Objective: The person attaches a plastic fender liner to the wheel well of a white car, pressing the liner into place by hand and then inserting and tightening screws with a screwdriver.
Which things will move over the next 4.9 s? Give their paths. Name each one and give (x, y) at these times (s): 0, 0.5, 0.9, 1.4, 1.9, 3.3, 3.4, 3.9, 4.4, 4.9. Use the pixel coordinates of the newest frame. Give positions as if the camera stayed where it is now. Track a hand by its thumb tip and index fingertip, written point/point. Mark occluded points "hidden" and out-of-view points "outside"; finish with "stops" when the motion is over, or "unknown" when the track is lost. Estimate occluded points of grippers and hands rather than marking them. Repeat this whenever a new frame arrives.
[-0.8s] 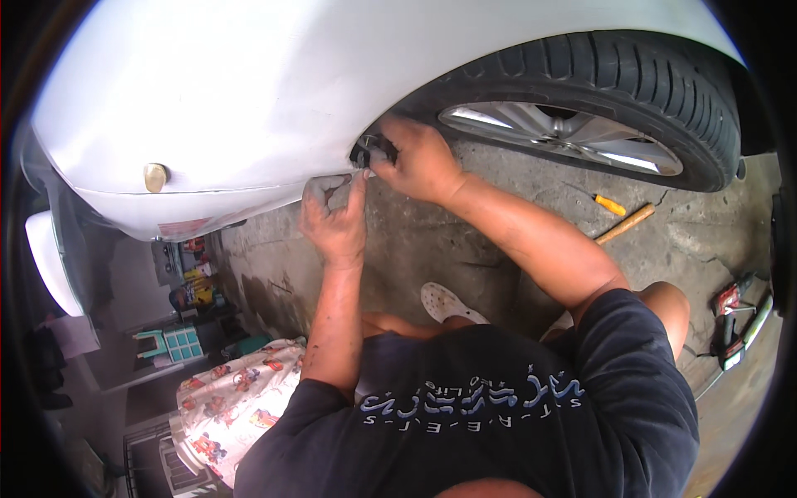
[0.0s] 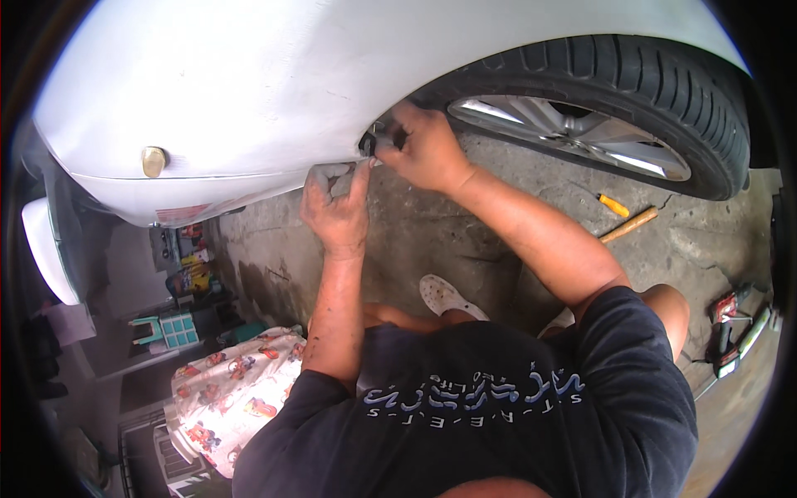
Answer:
left hand: (366, 159)/(343, 167) (365, 157)/(343, 165) (366, 156)/(342, 165) (365, 155)/(341, 167) (366, 155)/(343, 167) (402, 160)/(298, 160) (398, 141)/(297, 157) (380, 149)/(296, 162) (379, 147)/(294, 160) (380, 152)/(276, 163)
right hand: (385, 139)/(387, 120) (385, 141)/(382, 122) (382, 139)/(384, 122) (383, 147)/(397, 134) (388, 153)/(399, 149) (394, 135)/(382, 122) (393, 142)/(384, 131) (389, 141)/(389, 148) (387, 143)/(392, 143) (378, 137)/(394, 154)

